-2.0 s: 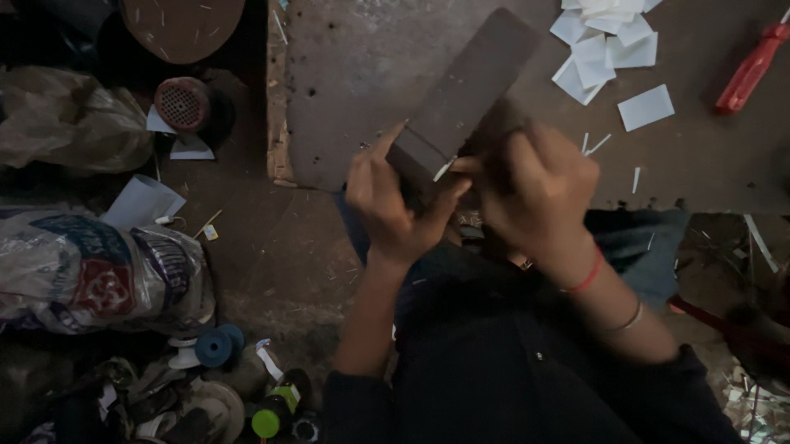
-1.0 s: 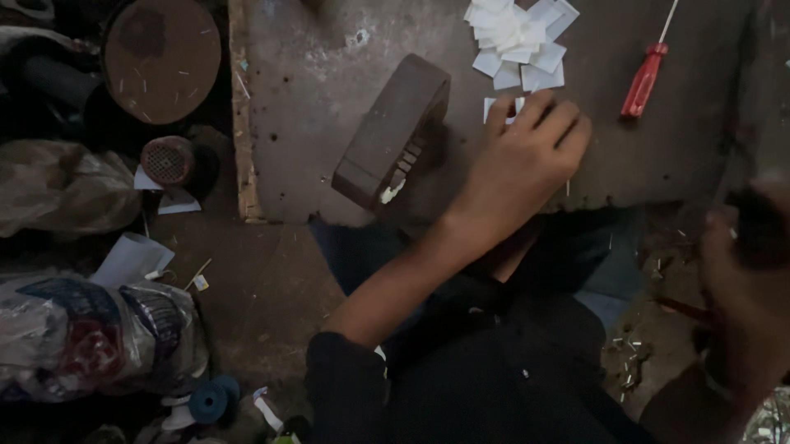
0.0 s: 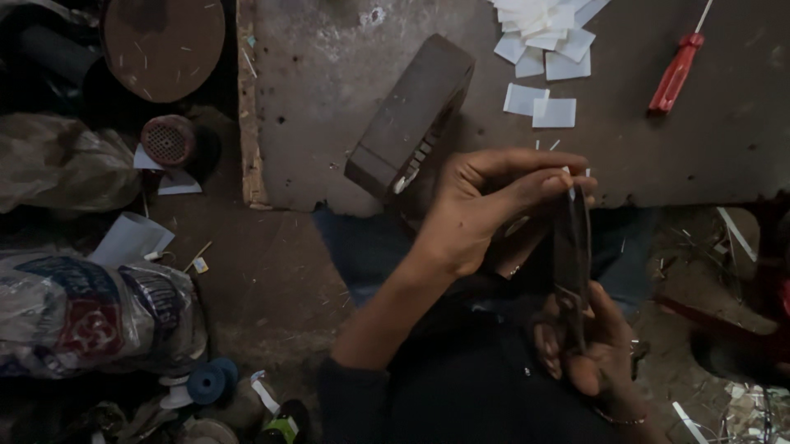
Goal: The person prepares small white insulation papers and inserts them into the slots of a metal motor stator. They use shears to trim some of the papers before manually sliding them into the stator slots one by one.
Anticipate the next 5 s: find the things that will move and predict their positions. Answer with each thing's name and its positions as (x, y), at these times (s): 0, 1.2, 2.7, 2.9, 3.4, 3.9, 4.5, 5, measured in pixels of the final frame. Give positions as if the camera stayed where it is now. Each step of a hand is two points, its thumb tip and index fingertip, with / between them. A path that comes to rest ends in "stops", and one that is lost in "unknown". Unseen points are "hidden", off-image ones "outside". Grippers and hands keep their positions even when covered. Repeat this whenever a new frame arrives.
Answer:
large metal shears: (573, 277) (561, 267) (746, 146) (727, 169) stops
small white insulation paper: (567, 180) (544, 170) (544, 214) (547, 238) (556, 231) (553, 238) (509, 259) (421, 174)
left hand: (552, 181)/(571, 165) (530, 160)/(543, 151) (526, 216)/(539, 183) (530, 238)/(538, 206) (531, 237)/(530, 221) (525, 242)/(533, 221) (505, 276)/(495, 258) (354, 215)/(346, 133)
right hand: (584, 375)/(593, 284) (591, 278)/(547, 311) (694, 180)/(702, 165) (575, 240)/(584, 234) (591, 232)/(598, 238) (546, 241)/(564, 234) (530, 279)/(523, 251) (441, 174)/(446, 166)

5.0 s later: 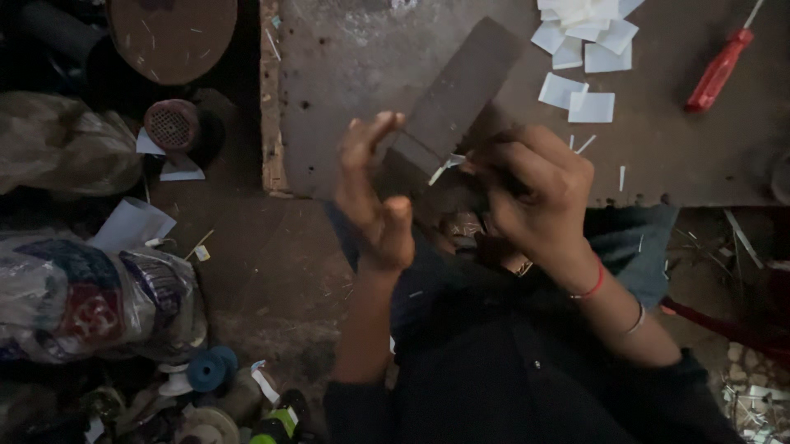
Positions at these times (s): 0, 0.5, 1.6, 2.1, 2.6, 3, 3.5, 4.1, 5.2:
large metal shears: (783, 175) (783, 175) (783, 175) outside outside outside outside (681, 255) (616, 255)
small white insulation paper: (591, 107) (591, 107) (591, 107) (596, 116) (600, 125) (604, 132) (596, 128) (596, 112) (615, 147)
left hand: (391, 199)/(381, 115) (407, 200)/(406, 120) (546, 194)/(547, 171) (607, 98)/(613, 68) (646, 97)/(629, 82) (622, 110)/(609, 96) (586, 119)/(637, 73) (588, 107)/(605, 82) (604, 153)/(619, 132)
right hand: (475, 162)/(482, 154) (461, 182)/(484, 154) unknown

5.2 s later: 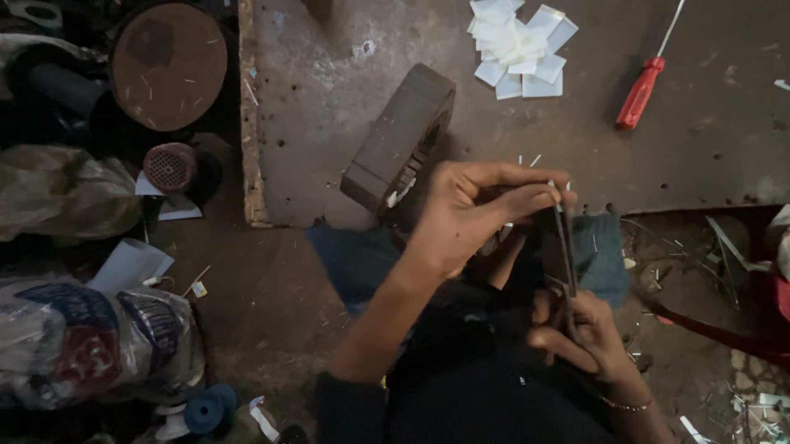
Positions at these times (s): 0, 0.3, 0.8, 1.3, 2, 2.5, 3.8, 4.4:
large metal shears: (564, 284) (583, 283) (552, 290) (551, 285) (571, 300) (734, 276) (674, 137) (674, 137)
small white insulation paper: (552, 189) (520, 186) (526, 188) (523, 188) (524, 201) hidden (541, 220) (524, 258)
small white insulation paper: (498, 220) (498, 220) hidden hidden hidden (494, 145) (497, 122) (497, 122)
left hand: (540, 194)/(553, 176) (524, 172)/(524, 147) (507, 181)/(529, 164) (510, 194)/(527, 171) (507, 199)/(526, 182) (513, 196)/(526, 162) (536, 246)/(540, 226) (527, 282)/(514, 262)
right hand: (535, 338)/(538, 318) (552, 342)/(550, 316) (556, 361)/(527, 333) (552, 366)/(531, 339) (543, 347)/(545, 316) (674, 272)/(692, 257) (563, 240)/(557, 231) (553, 260)/(551, 255)

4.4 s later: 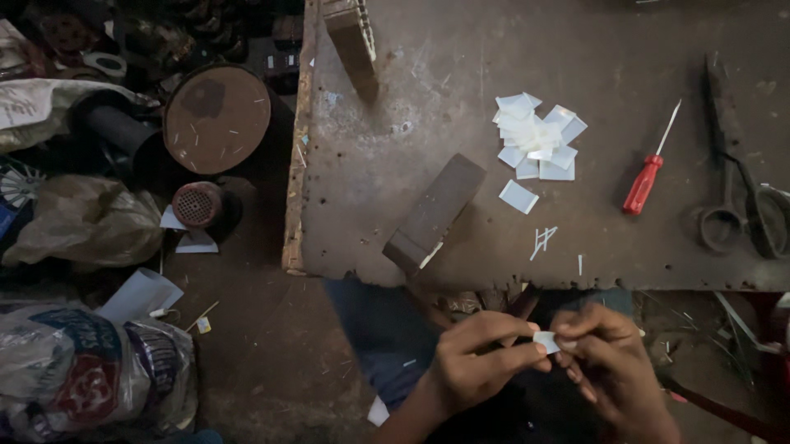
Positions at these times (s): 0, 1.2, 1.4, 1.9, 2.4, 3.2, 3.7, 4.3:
large metal shears: (731, 166) (731, 166) (731, 166) (731, 166) (727, 192) (724, 220) (728, 271) (563, 357)
small white insulation paper: (546, 342) (448, 257) (446, 257) hidden hidden hidden hidden hidden
small white insulation paper: (518, 196) (518, 196) (518, 196) (518, 196) (518, 196) (518, 196) (537, 218) (516, 235)
left hand: (548, 366)/(537, 346) (411, 299)/(393, 235) (414, 298)/(393, 233) (439, 298)/(394, 233) (436, 280)/(392, 236) (489, 309)/(480, 299) (539, 236)/(528, 229) (518, 241)/(528, 221)
right hand: (569, 339)/(567, 335) (458, 261)/(468, 257) (454, 260)/(463, 253) (452, 259)/(475, 250) (450, 256)/(466, 248) (720, 255)/(724, 246) (710, 323)/(743, 299) (572, 430)/(539, 398)

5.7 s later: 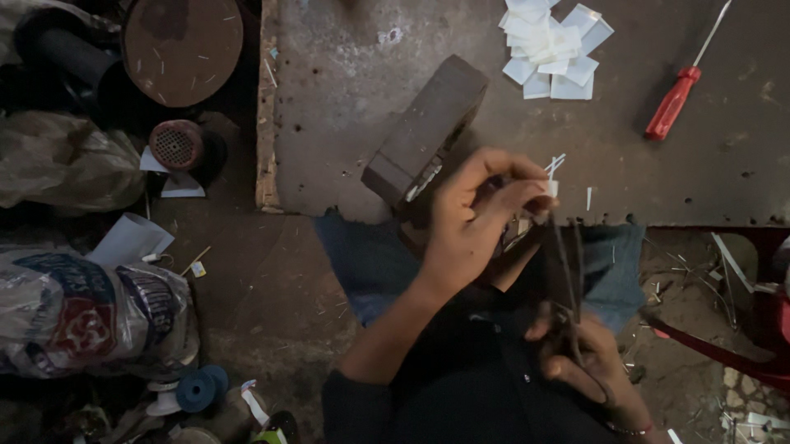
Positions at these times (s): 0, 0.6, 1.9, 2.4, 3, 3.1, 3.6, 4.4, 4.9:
large metal shears: (565, 308) (567, 308) (752, 269) outside stops
small white insulation paper: (547, 189) (556, 212) (553, 211) (581, 260) (572, 272) (571, 273) (621, 275) (568, 271) (517, 274)
left hand: (532, 186)/(537, 175) (547, 212)/(560, 206) (549, 214)/(562, 195) (563, 263)/(568, 241) (561, 281)/(554, 265) (556, 280)/(550, 265) (538, 268)/(533, 252) (554, 282)/(553, 259) (521, 287)/(507, 273)
right hand: (543, 367)/(535, 333) (545, 364)/(537, 339) (714, 283)/(747, 253) (687, 226)/(679, 199) (585, 265)/(595, 263) (590, 263)/(597, 265) (639, 268)/(637, 269) (592, 273)/(589, 267) (531, 286)/(524, 263)

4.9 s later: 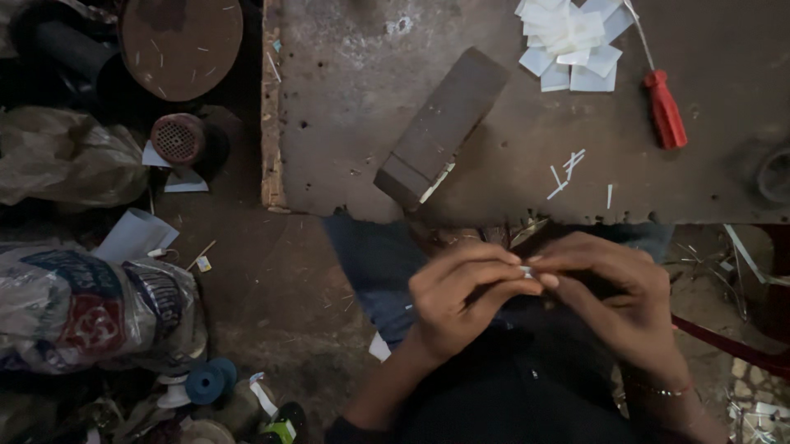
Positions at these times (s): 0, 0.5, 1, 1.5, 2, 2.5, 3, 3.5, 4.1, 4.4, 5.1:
large metal shears: (778, 170) (778, 170) (778, 170) (778, 170) (778, 170) (778, 170) outside outside (701, 295) (604, 281) (597, 278)
red-handled screwdriver: (664, 107) (664, 107) (664, 107) (664, 107) (664, 107) (702, 98) stops
small white insulation paper: (527, 270) (475, 169) (473, 174) (470, 179) hidden hidden hidden hidden hidden hidden hidden
small white insulation paper: (594, 78) (594, 78) (594, 78) (594, 78) (594, 78) (596, 95) (577, 151) (583, 153) (591, 156) (588, 163) (593, 171)
left hand: (531, 283)/(516, 269) (375, 246)/(361, 189) (403, 241)/(393, 130) (409, 247)/(408, 134) (406, 247)/(406, 132) (404, 236)/(401, 126) (573, 237)/(588, 207) (600, 180)/(591, 165) (581, 155)/(602, 129) (570, 156)/(594, 140) (581, 170)/(597, 160)
right hand: (540, 281)/(534, 258) (505, 188)/(503, 173) (476, 180)/(478, 167) (498, 179)/(513, 176) (482, 169)/(513, 171) (602, 148)/(592, 122) (770, 202)/(785, 202) (777, 214)/(770, 219) (657, 346)/(630, 303) (589, 356)/(603, 270) (578, 351)/(605, 272)

